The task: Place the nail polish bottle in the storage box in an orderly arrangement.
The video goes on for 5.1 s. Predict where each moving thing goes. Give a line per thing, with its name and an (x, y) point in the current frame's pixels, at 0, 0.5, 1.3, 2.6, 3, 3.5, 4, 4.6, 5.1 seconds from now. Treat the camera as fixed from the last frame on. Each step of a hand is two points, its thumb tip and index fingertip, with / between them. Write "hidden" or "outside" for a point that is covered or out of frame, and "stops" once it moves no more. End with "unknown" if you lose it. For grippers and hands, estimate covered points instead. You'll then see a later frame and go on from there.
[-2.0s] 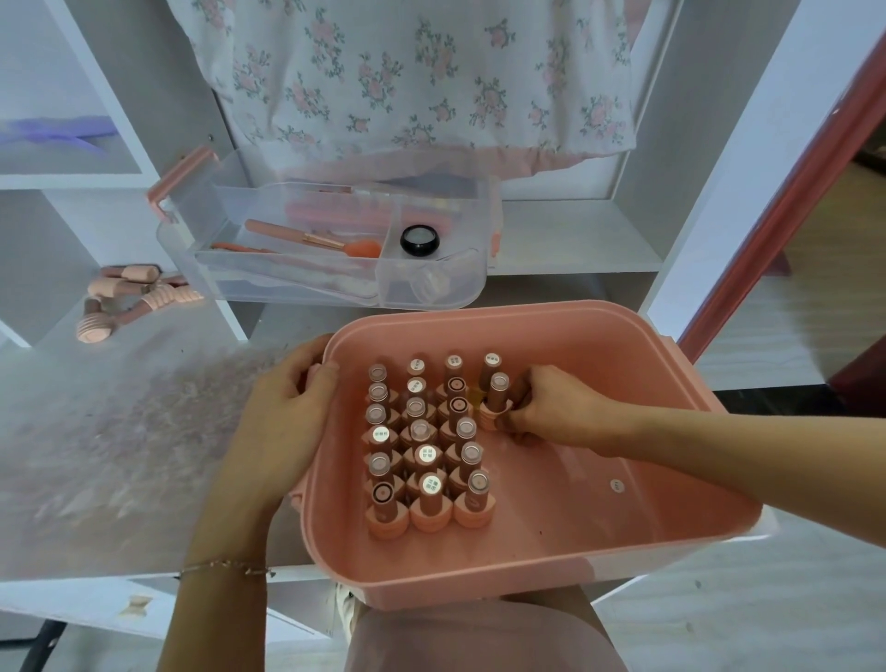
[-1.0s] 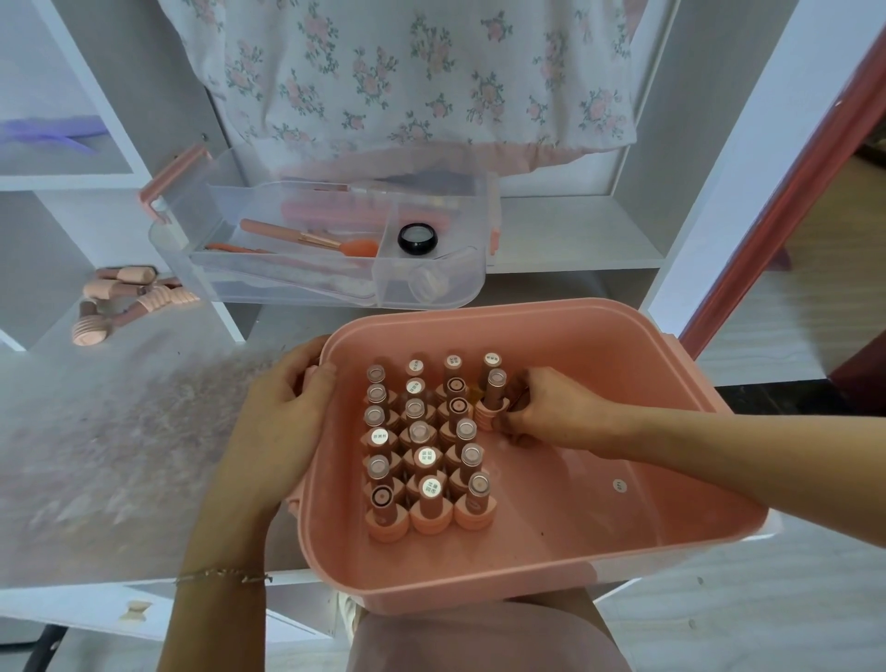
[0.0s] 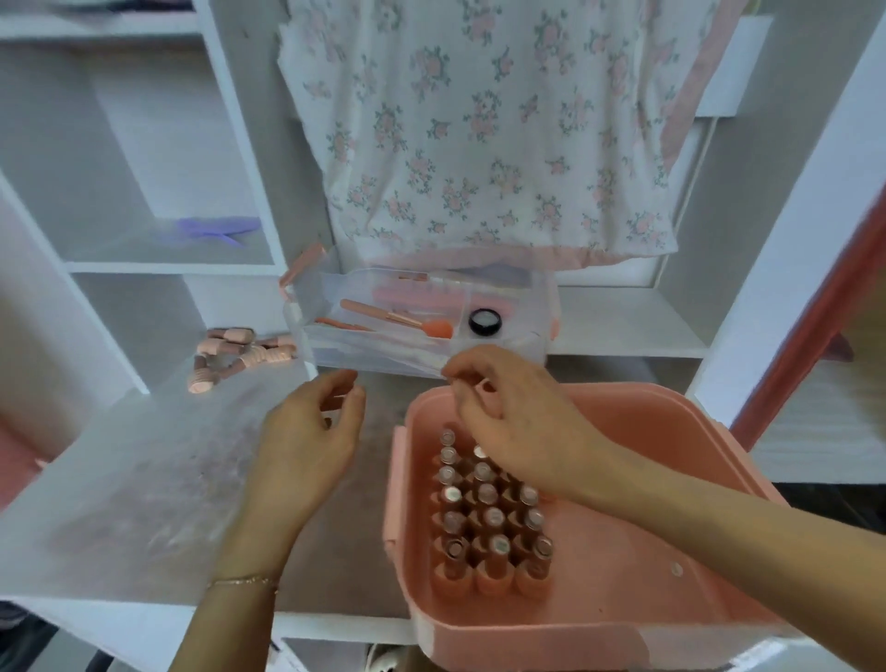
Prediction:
peach nail polish bottle: (244, 363) (244, 363) (224, 363) (555, 468) (561, 506) (554, 498) (551, 490) (543, 485) (543, 484)
peach nail polish bottle: (202, 377) (202, 377) (180, 367) (458, 410) (472, 430) stops
left hand: (356, 385)/(357, 363) (117, 394)/(127, 381) (178, 371)/(175, 378) (474, 426)/(478, 400) (479, 451)/(488, 420) stops
right hand: (450, 379)/(436, 366) (194, 416)/(207, 393) (209, 374)/(212, 372) (558, 483)/(553, 480) (560, 500)/(548, 493) (542, 484)/(527, 465) (540, 471)/(528, 459) (533, 462)/(512, 451) (531, 460)/(509, 449)

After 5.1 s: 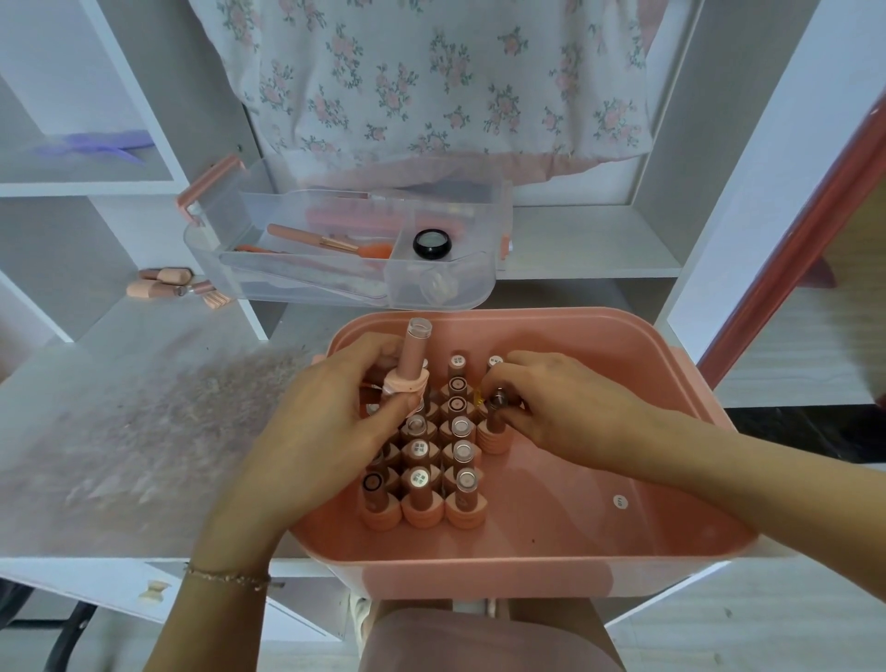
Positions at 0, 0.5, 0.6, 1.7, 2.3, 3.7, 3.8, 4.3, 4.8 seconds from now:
pink storage box: (526, 454) (526, 454) (526, 454) (528, 453) (526, 452) (527, 455) (511, 420) stops
peach nail polish bottle: (410, 366) (411, 367) (416, 369) (515, 458) (511, 455) (497, 447) stops
left hand: (420, 395)/(433, 358) (418, 396)/(434, 362) (427, 397)/(442, 363) (324, 350)/(340, 332) (323, 352)/(337, 332) (322, 353)/(335, 332) (329, 358)/(340, 334) (130, 365)/(130, 341) (86, 397)/(74, 375)
right hand: (492, 401)/(469, 389) (488, 398)/(458, 355) (479, 374)/(460, 325) (508, 444)/(496, 432) (506, 433)/(486, 425) (502, 408)/(480, 397) (489, 399)/(466, 384) (214, 325)/(193, 293) (169, 327)/(182, 294)

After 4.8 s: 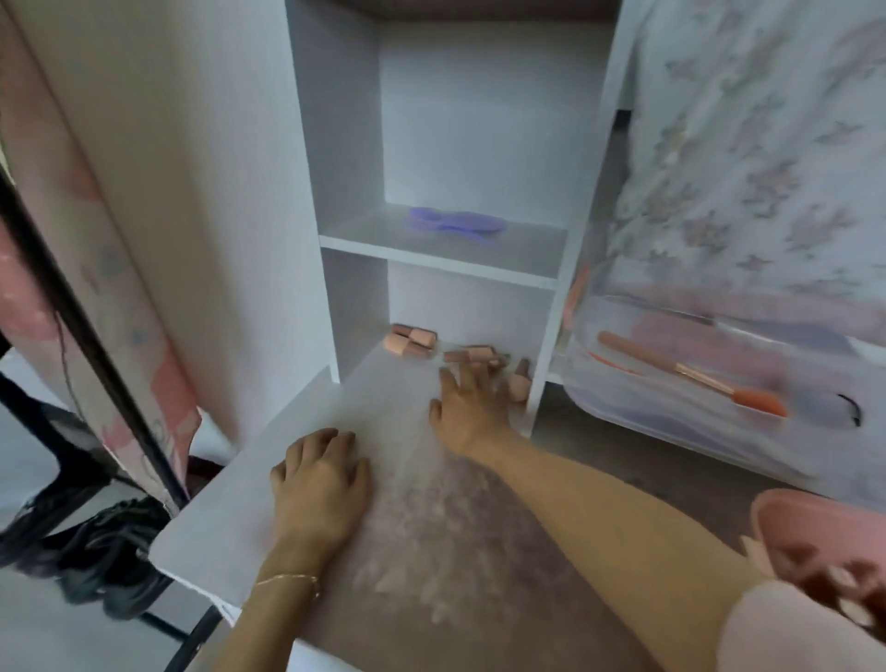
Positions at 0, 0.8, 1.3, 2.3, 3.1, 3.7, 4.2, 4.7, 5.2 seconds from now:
peach nail polish bottle: (519, 384) (431, 443) (405, 418) outside outside outside outside outside outside
peach nail polish bottle: (487, 366) (389, 440) (334, 453) outside outside outside outside outside outside
left hand: (359, 454)/(347, 425) (363, 444)/(364, 434) (351, 452)/(340, 432) outside outside outside outside outside outside
right hand: (435, 400)/(445, 368) (394, 434)/(401, 414) (403, 417)/(409, 415) outside outside outside outside outside outside

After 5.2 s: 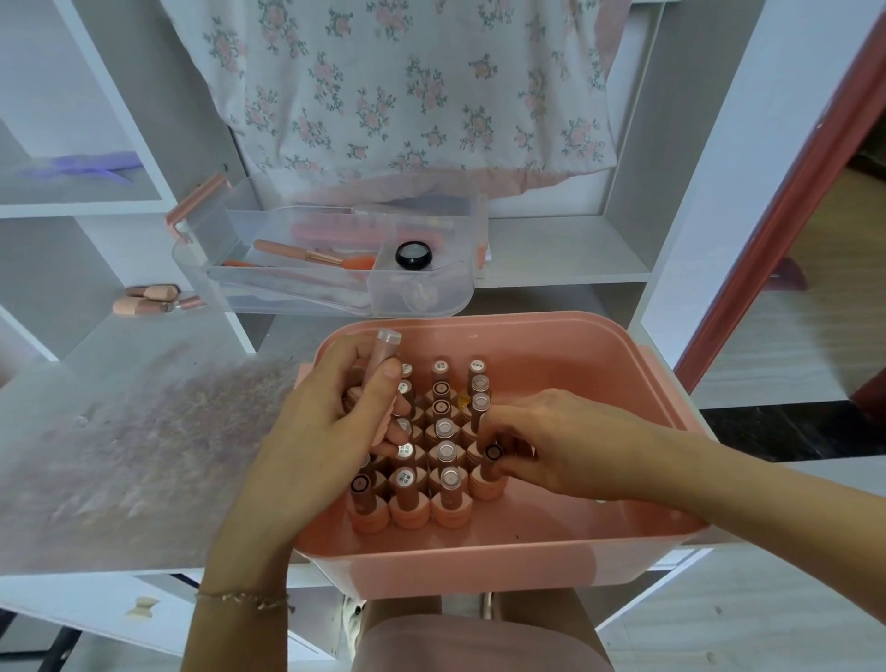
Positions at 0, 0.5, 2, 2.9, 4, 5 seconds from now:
peach nail polish bottle: (379, 384) (380, 386) (499, 506) (493, 496) stops
left hand: (400, 365)/(407, 359) (406, 361)/(410, 363) (312, 388)/(307, 339) (310, 388)/(303, 341) (302, 384)/(306, 349) (75, 341)/(76, 320)
right hand: (484, 462)/(472, 444) (479, 468)/(469, 439) (483, 495)/(473, 477) (485, 485)/(475, 472) (384, 376)/(357, 339) (170, 310)/(174, 276)

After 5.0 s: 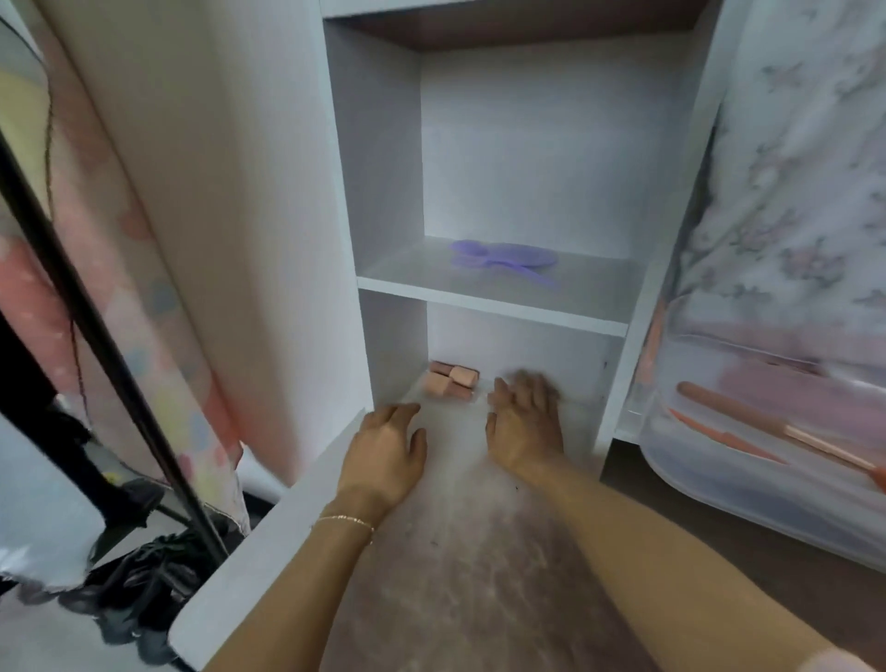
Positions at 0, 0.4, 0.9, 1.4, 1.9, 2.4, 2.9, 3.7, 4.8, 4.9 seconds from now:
peach nail polish bottle: (509, 395) (498, 411) (479, 401) outside outside outside outside outside outside outside
peach nail polish bottle: (446, 387) (451, 394) (415, 411) (775, 615) outside outside outside outside outside outside
left hand: (417, 424)/(415, 398) (455, 399)/(455, 368) (422, 401)/(419, 407) (853, 554)/(817, 540) outside outside outside outside unknown
right hand: (492, 409)/(499, 371) (494, 409)/(494, 404) (479, 409)/(473, 386) (867, 486)/(825, 557) outside outside outside outside outside outside

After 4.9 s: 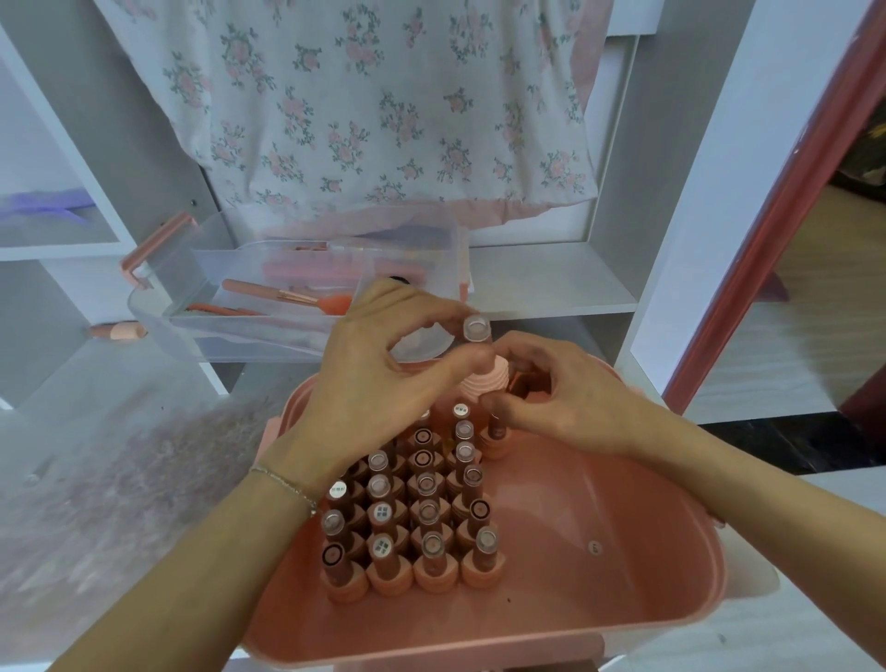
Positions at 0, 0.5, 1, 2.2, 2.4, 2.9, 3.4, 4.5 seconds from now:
peach nail polish bottle: (482, 363) (519, 337) (518, 456) (506, 463) (507, 461) (500, 450) (501, 449) hidden
left hand: (489, 338)/(483, 318) (420, 306)/(429, 314) (419, 306)/(428, 313) (420, 305)/(429, 315) (420, 306)/(429, 316) (419, 305)/(428, 314) (420, 305)/(429, 315) (75, 269)/(98, 262)
right hand: (472, 398)/(467, 374) (501, 365)/(490, 345) (513, 481)/(525, 465) (501, 439)/(491, 424) (502, 430)/(497, 424) (495, 427)/(500, 424) (495, 429)/(495, 421) (233, 334)/(213, 317)

